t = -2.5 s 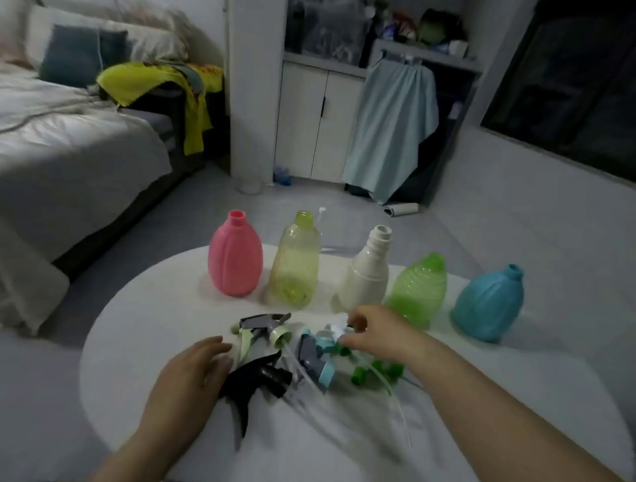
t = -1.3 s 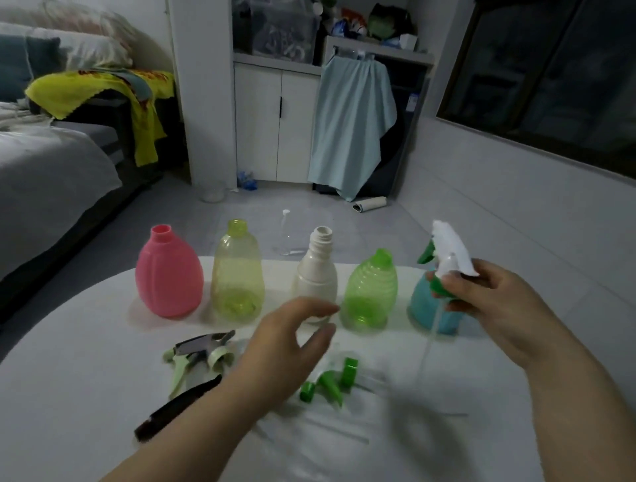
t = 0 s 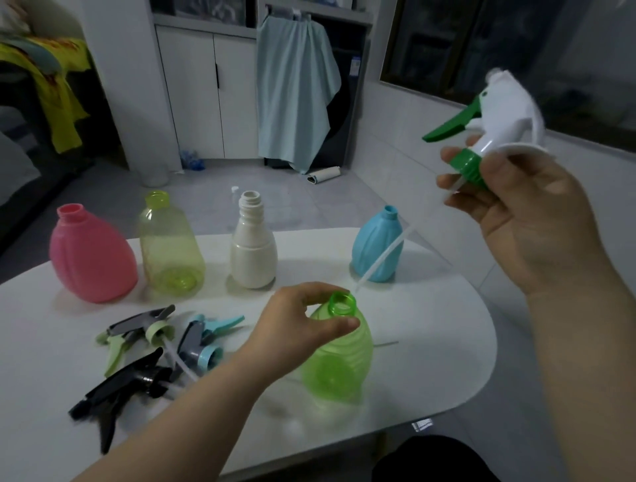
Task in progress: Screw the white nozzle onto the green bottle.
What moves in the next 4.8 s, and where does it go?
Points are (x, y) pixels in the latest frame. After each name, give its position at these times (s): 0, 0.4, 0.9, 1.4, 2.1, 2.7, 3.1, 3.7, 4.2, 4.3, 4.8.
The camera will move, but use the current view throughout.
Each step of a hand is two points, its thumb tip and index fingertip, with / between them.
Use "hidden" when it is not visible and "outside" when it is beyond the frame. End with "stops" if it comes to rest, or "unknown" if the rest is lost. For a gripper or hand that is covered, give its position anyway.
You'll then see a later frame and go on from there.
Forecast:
white spray nozzle with green trigger: (502, 121) (418, 174) (359, 266) (360, 274) (359, 278) (366, 271) (368, 271) (370, 266) stops
green ribbed bottle: (338, 350) (344, 355) (341, 353) (343, 348) (343, 348) (346, 345) (349, 343) (347, 341) stops
left hand: (359, 321)/(356, 298) (364, 339)/(358, 298) (353, 363)/(338, 299) (356, 358)/(339, 311) (356, 357)/(340, 310) (353, 352)/(344, 293) (353, 352)/(351, 288) (356, 353)/(350, 292) stops
right hand: (491, 155)/(472, 138) (413, 212)/(400, 192) (350, 300)/(342, 280) (342, 315)/(343, 283) (341, 310)/(338, 286) (338, 307)/(356, 287) (342, 305)/(345, 278) (346, 297)/(368, 270) (339, 301)/(367, 279) (351, 295)/(369, 273) (344, 296)/(354, 285)

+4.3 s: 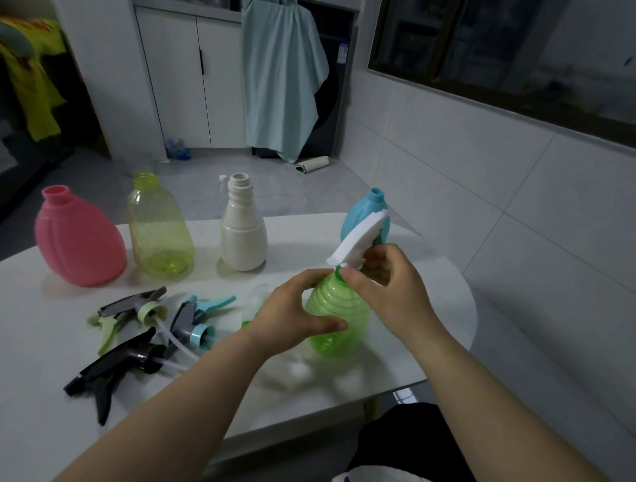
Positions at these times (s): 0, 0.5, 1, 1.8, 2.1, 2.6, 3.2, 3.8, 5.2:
white spray nozzle with green trigger: (359, 241) (355, 240) (355, 243) (356, 240) (357, 242) (352, 240) (351, 240) (385, 186) (316, 172)
green ribbed bottle: (337, 315) (335, 312) (339, 314) (338, 310) (340, 311) (335, 310) (335, 308) (352, 270) (309, 235)
left hand: (344, 324)/(338, 269) (344, 322)/(336, 268) (347, 323)/(337, 271) (349, 321)/(334, 272) (350, 322)/(335, 272) (345, 320)/(336, 265) (349, 319)/(330, 265) (295, 307)/(286, 271) (111, 323)/(123, 307)
right hand: (339, 268)/(356, 248) (332, 271)/(342, 261) (342, 270)/(339, 249) (336, 276)/(348, 250) (331, 275)/(346, 256) (339, 276)/(337, 252) (333, 269)/(335, 247) (360, 215)/(360, 205) (326, 195)/(343, 184)

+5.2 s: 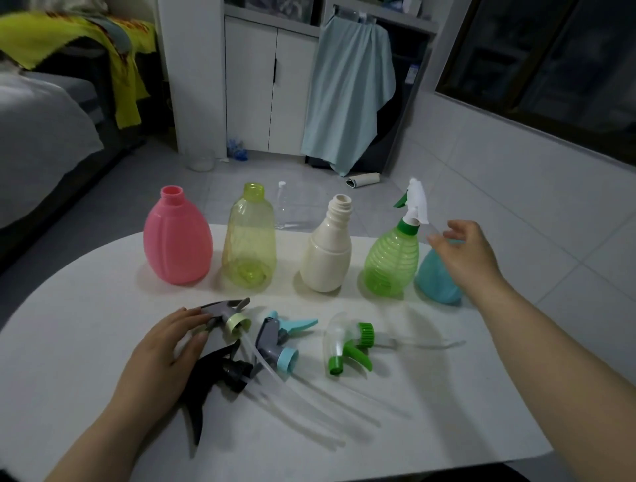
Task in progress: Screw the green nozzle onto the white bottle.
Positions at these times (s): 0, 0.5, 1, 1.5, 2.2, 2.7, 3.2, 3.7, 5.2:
green and clear spray nozzle: (347, 343) (345, 344) (349, 344) (450, 228) (552, 194) outside (520, 171) (428, 241) (419, 260)
white bottle: (328, 249) (328, 249) (328, 249) (328, 249) (373, 279) (379, 329) (381, 331) (379, 332) (375, 333)
left hand: (203, 333)/(214, 317) (212, 341)/(221, 322) (197, 335)/(212, 324) (329, 256)/(318, 224) (391, 251)/(395, 231) (397, 307)/(410, 280) (399, 308)/(406, 280) (397, 307)/(403, 283) (393, 307)/(388, 276)
right hand: (428, 231)/(444, 219) (356, 346)/(343, 307) (360, 336)/(346, 312) (426, 250)/(421, 232) (513, 210)/(510, 208) (615, 133)/(620, 128) (466, 187)/(479, 189) (396, 259)/(405, 245) (420, 273)/(442, 203)

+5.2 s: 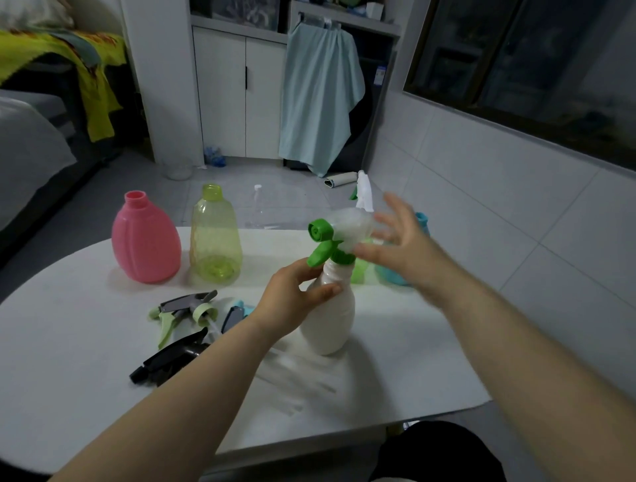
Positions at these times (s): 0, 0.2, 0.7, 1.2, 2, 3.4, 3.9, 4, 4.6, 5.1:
green and clear spray nozzle: (338, 237) (339, 234) (337, 221) (348, 222) (354, 225) (357, 227) (357, 227) (360, 228) (356, 227) (355, 226)
left hand: (338, 285)/(335, 258) (339, 285)/(336, 262) (340, 295)/(332, 261) (341, 294)/(334, 259) (342, 304)/(339, 260) stops
right hand: (345, 249)/(373, 192) (342, 256)/(316, 206) (326, 251)/(343, 231) (318, 263)/(337, 241) (333, 261)/(350, 238) (335, 251)/(352, 239) (339, 251)/(351, 238) (333, 251)/(359, 244) (342, 250)/(351, 243) (332, 250)/(341, 239)

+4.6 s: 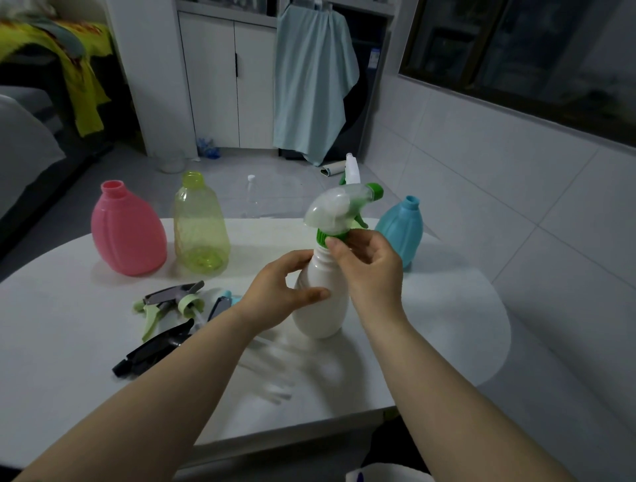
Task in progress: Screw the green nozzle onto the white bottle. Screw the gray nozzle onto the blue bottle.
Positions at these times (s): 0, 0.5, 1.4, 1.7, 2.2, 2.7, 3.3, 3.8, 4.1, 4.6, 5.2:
green and clear spray nozzle: (340, 210) (339, 209) (350, 211) (339, 212) (271, 143) (274, 161) stops
white bottle: (321, 295) (324, 293) (329, 293) (326, 293) (284, 233) (275, 233) stops
gray spray nozzle with blue trigger: (222, 305) (222, 305) (222, 305) (222, 305) (222, 305) (222, 305) (222, 305) (222, 305) (201, 317) (231, 281) (443, 202)
left hand: (328, 291)/(325, 253) (332, 290)/(326, 252) (331, 309)/(330, 253) (335, 308)/(317, 254) (301, 243)/(271, 204) (290, 239)/(258, 208) (272, 239)/(251, 217) (113, 336)/(117, 316) (114, 335)/(124, 323) (114, 331)/(119, 315) (329, 269)/(335, 251)
right hand: (326, 234)/(335, 227) (316, 235)/(325, 223) (327, 237)/(326, 220) (360, 232)/(353, 228) (339, 301)/(336, 292) (336, 301)/(333, 291) (336, 307)/(334, 297) (262, 302)/(265, 290) (226, 332)/(231, 316) (256, 292)/(254, 277) (435, 216)/(436, 216)

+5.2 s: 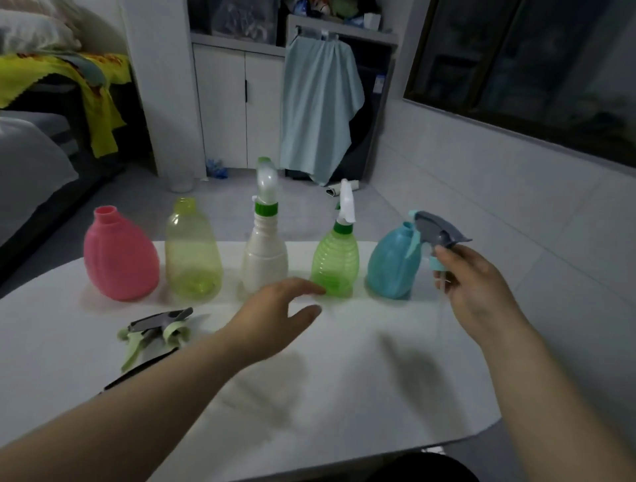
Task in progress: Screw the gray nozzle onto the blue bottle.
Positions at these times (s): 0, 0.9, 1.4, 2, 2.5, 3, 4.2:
gray spray nozzle with blue trigger: (436, 236) (530, 265) (552, 271) (522, 210) (405, 170) (306, 234) (292, 254)
blue bottle: (394, 262) (403, 265) (413, 273) (327, 323) (293, 332) stops
left hand: (321, 300)/(328, 281) (420, 265)/(397, 231) (439, 246)/(429, 237) (356, 291)/(358, 273) (313, 312)/(309, 276) (309, 322)/(287, 286) (306, 322)/(282, 289)
right hand: (432, 247)/(432, 247) (511, 280)/(516, 270) (535, 284)/(537, 274) (499, 232)/(502, 216) (384, 208)/(388, 182) (301, 269)/(296, 245) (314, 259)/(265, 242)

